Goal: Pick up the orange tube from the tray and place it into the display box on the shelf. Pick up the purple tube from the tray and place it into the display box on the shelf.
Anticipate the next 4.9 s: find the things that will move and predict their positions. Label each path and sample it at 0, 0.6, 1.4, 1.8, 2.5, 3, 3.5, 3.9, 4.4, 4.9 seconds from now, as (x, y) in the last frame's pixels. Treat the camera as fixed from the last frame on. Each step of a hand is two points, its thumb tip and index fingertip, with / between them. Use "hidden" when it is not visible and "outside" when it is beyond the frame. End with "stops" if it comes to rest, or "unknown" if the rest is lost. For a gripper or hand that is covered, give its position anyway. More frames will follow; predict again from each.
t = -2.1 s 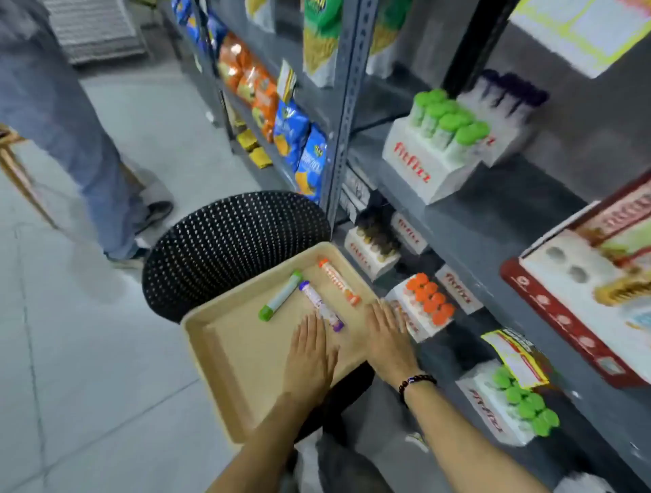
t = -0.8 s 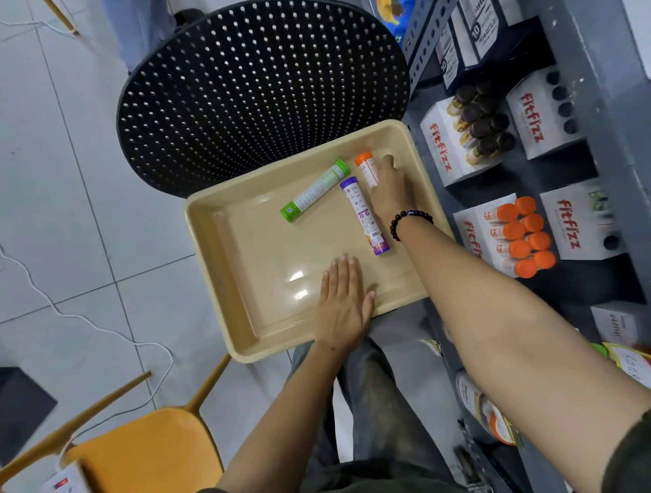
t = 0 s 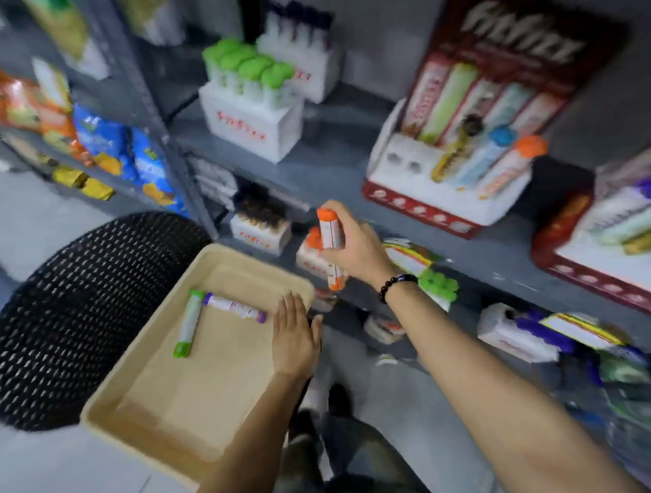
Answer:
orange-capped tablet tube: (332, 249) outside outside outside outside outside outside outside stops
left hand: (315, 309)/(297, 310) (549, 282)/(524, 246) (545, 280)/(519, 244) (546, 281)/(520, 244) (545, 280)/(519, 244) (544, 281)/(519, 244) (541, 281)/(516, 244) (481, 296)/(434, 264) (266, 352)/(252, 364) (251, 367)/(236, 376)
right hand: (325, 252)/(325, 206) outside outside outside outside outside outside (590, 241)/(597, 202) (294, 304)/(278, 287) (223, 306)/(222, 291)

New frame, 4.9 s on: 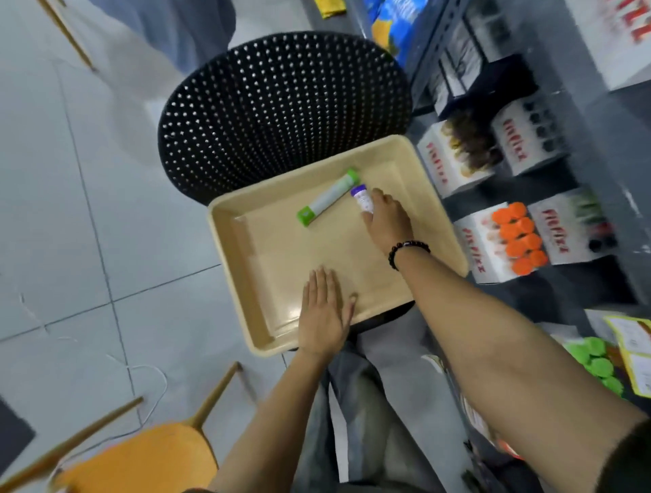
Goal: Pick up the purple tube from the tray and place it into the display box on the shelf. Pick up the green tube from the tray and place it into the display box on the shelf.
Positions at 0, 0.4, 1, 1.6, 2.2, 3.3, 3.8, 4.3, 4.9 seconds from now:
purple-capped tablet tube: (369, 210) (375, 215) outside outside outside outside outside outside outside
left hand: (350, 289)/(328, 279) (352, 291)/(329, 271) (486, 311)/(464, 273) outside outside outside outside (527, 263)/(480, 245) (349, 275)/(326, 272)
right hand: (366, 210)/(375, 194) (372, 210)/(377, 179) outside unknown

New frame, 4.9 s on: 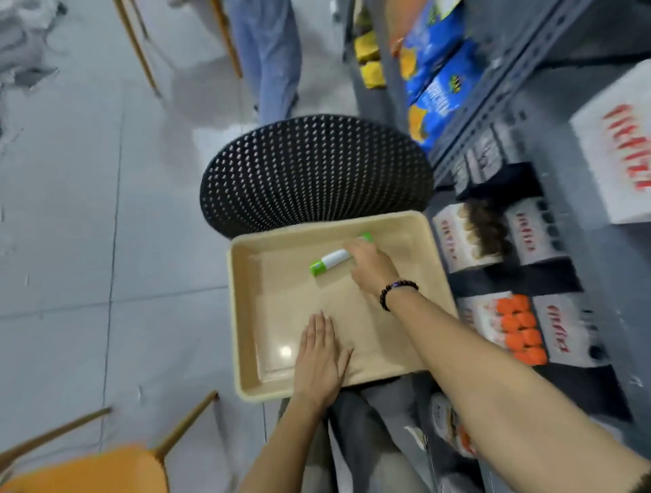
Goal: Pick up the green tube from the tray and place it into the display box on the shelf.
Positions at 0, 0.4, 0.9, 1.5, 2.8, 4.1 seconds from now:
green-capped tablet tube: (341, 255) (340, 259) (355, 261) outside outside outside
left hand: (347, 336)/(326, 326) (346, 338)/(322, 320) (351, 341)/(331, 326) (604, 385)/(555, 331) outside outside
right hand: (363, 260)/(348, 245) (360, 254)/(352, 245) (374, 266)/(370, 250) outside unknown

